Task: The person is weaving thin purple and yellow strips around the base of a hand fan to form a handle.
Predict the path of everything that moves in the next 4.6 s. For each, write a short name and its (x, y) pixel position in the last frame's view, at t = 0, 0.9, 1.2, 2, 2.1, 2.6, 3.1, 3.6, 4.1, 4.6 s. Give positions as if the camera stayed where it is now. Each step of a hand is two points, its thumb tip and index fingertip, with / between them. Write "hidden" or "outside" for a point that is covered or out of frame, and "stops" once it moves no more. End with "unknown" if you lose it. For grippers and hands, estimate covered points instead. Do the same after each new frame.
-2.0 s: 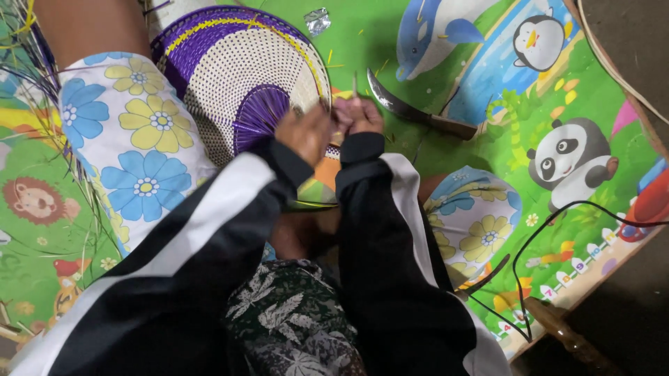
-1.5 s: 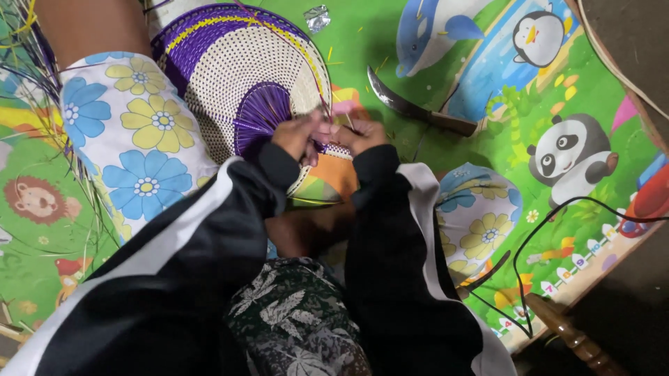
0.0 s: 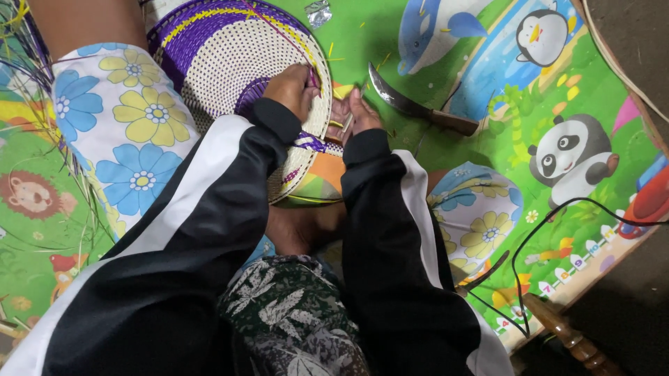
right hand: (359, 90)/(348, 107) (358, 90)/(347, 95) (357, 90)/(342, 89) (357, 89)/(348, 107) (356, 88)/(343, 94) (357, 87)/(343, 104) (356, 86)/(348, 106) (358, 87)/(343, 95) (359, 85)/(348, 101) (361, 86)/(350, 107)

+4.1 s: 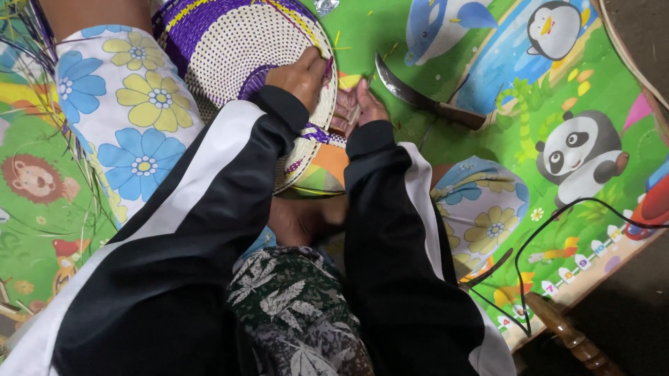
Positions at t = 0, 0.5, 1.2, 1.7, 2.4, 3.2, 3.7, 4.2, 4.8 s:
purple and cream woven hand fan: (247, 77) (245, 78) (246, 78) (247, 79) (261, 70) stops
long thin magenta-purple strip: (322, 54) (322, 57) (321, 57) (321, 65) (336, 85) (341, 94) (351, 106) (349, 107) (347, 99)
thin metal weaving needle: (353, 115) (353, 115) (353, 115) (351, 116) (358, 91) (366, 91) (371, 90) stops
left hand: (319, 73)/(318, 67) (321, 80)/(315, 70) (320, 84)/(319, 74) (328, 110)/(320, 98) (345, 158)/(343, 161) (344, 115)/(345, 118) (372, 220)/(369, 206) (354, 121)/(349, 114) (373, 220)/(366, 212)
right hand: (366, 80)/(355, 96) (369, 81)/(356, 102) (367, 82)/(351, 91) (366, 82)/(354, 104) (338, 108)/(347, 107) (365, 178)/(364, 169) (354, 108)/(363, 108) (363, 191)/(375, 194) (350, 114)/(359, 110)

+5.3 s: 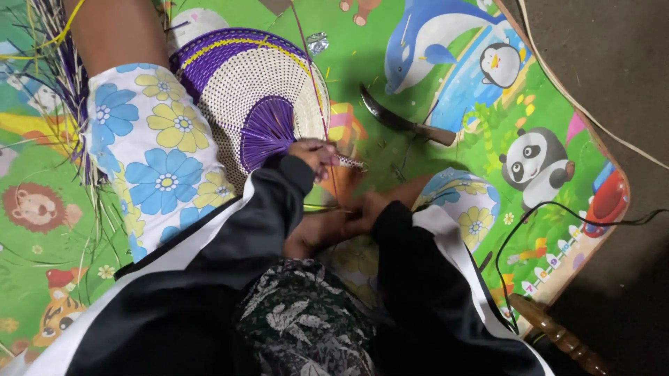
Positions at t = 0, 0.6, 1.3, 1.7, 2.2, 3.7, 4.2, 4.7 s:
curved knife with wooden handle: (402, 123) (402, 123) (402, 123) (402, 123) (402, 123) (399, 128) (358, 84) (245, 112)
long thin magenta-purple strip: (326, 134) (330, 143) (338, 181) (340, 186) (342, 188) (318, 202) (289, 248) (330, 179)
left hand: (333, 149)/(330, 149) (345, 211)/(347, 203) (336, 173)/(335, 172) (336, 180)/(337, 173) (337, 179)/(336, 169) (356, 116)/(350, 106) (363, 90)/(355, 83) (285, 114)/(291, 105)
right hand: (343, 228)/(349, 224) (330, 159)/(336, 155) (328, 140)/(334, 143) (326, 144)/(328, 137) (329, 143)/(328, 132) (405, 136)/(410, 125) (337, 117)/(352, 111) (332, 153)/(344, 151)

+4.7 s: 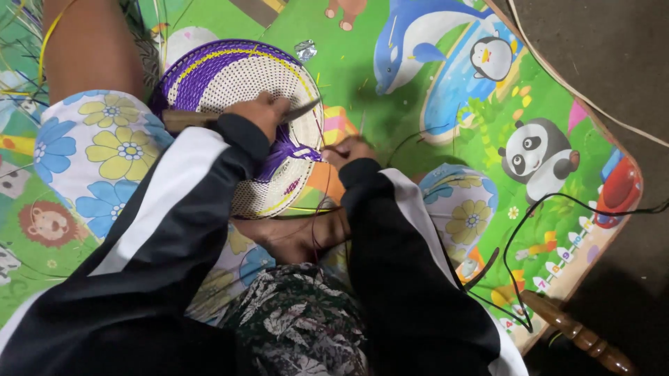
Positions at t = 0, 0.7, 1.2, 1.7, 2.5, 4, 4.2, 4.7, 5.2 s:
purple and cream woven hand fan: (238, 104) (240, 114) (240, 114) (244, 116) (253, 117) stops
curved knife with wooden handle: (235, 117) (254, 108) (263, 108) (271, 110) (346, 111) (355, 101) stops
long thin magenta-purple strip: (326, 180) (318, 210) (317, 211) (317, 211) (406, 107) (365, 90) (326, 92) (253, 102) (292, 149)
left hand: (275, 117)/(281, 108) (286, 121)/(285, 129) (292, 124)/(286, 133) (298, 130)/(291, 137) (335, 88)/(332, 94) unknown
right hand: (326, 154)/(338, 152) (333, 148)/(333, 148) (332, 147)/(334, 145) (333, 139)/(340, 128) (410, 125)/(412, 122) (496, 114)/(496, 108) (443, 106)/(438, 106) (320, 147)/(314, 153) (300, 164)/(297, 164)

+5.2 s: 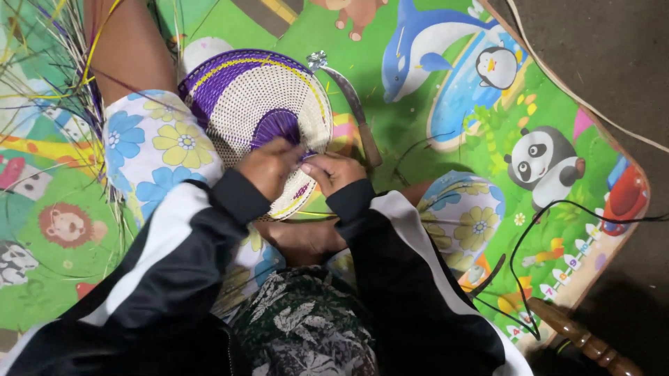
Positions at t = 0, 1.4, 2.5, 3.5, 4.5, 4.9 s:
curved knife with wooden handle: (356, 110) (412, 99) (409, 109) stops
long thin magenta-purple strip: (298, 154) hidden (303, 165) (241, 122) (264, 103) (264, 104)
thin metal weaving needle: hidden hidden (328, 133) (355, 141) (320, 145) (318, 144)
left hand: (294, 162)/(298, 159) (280, 153)/(282, 147) (297, 166)/(292, 165) (281, 148)/(279, 152) (288, 127)/(285, 134) (288, 127)/(284, 135)
right hand: (305, 167)/(303, 167) (378, 130)/(384, 130) (324, 149)/(320, 165) (348, 150)/(343, 146) (323, 159)/(327, 162) (323, 157)/(325, 159)

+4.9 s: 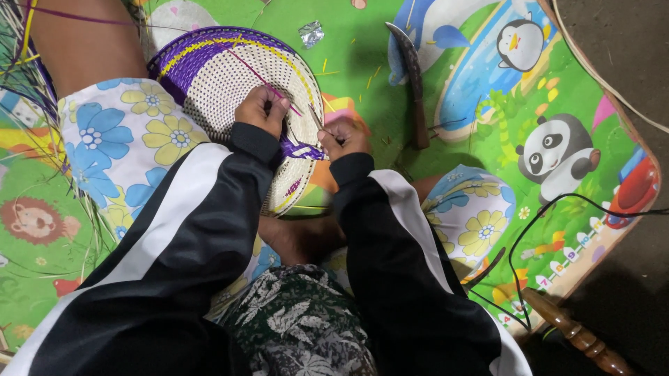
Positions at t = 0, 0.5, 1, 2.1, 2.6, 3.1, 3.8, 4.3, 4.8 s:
long thin magenta-purple strip: (255, 74) (255, 73) (253, 74) (316, 63) (305, 86) (296, 75) (296, 76) (295, 67) (300, 73)
thin metal weaving needle: (316, 118) (314, 115) (316, 115) (332, 109) (322, 112) (318, 120) (328, 116) (341, 104) (345, 101)
left hand: (282, 100)/(278, 109) (283, 102)/(279, 112) (280, 97)/(277, 106) (326, 98)/(320, 96) (315, 106)/(313, 105) (298, 88)/(292, 84) (299, 91)/(294, 87) (292, 80)/(289, 73) (298, 84)/(293, 82)
right hand: (321, 132)/(323, 135) (318, 129)/(321, 132) (317, 131)/(327, 126) (336, 118)/(334, 115) (322, 122)/(324, 118) (327, 139)/(326, 128) (333, 138)/(333, 128) (346, 126)/(347, 119) (347, 124)/(349, 119)

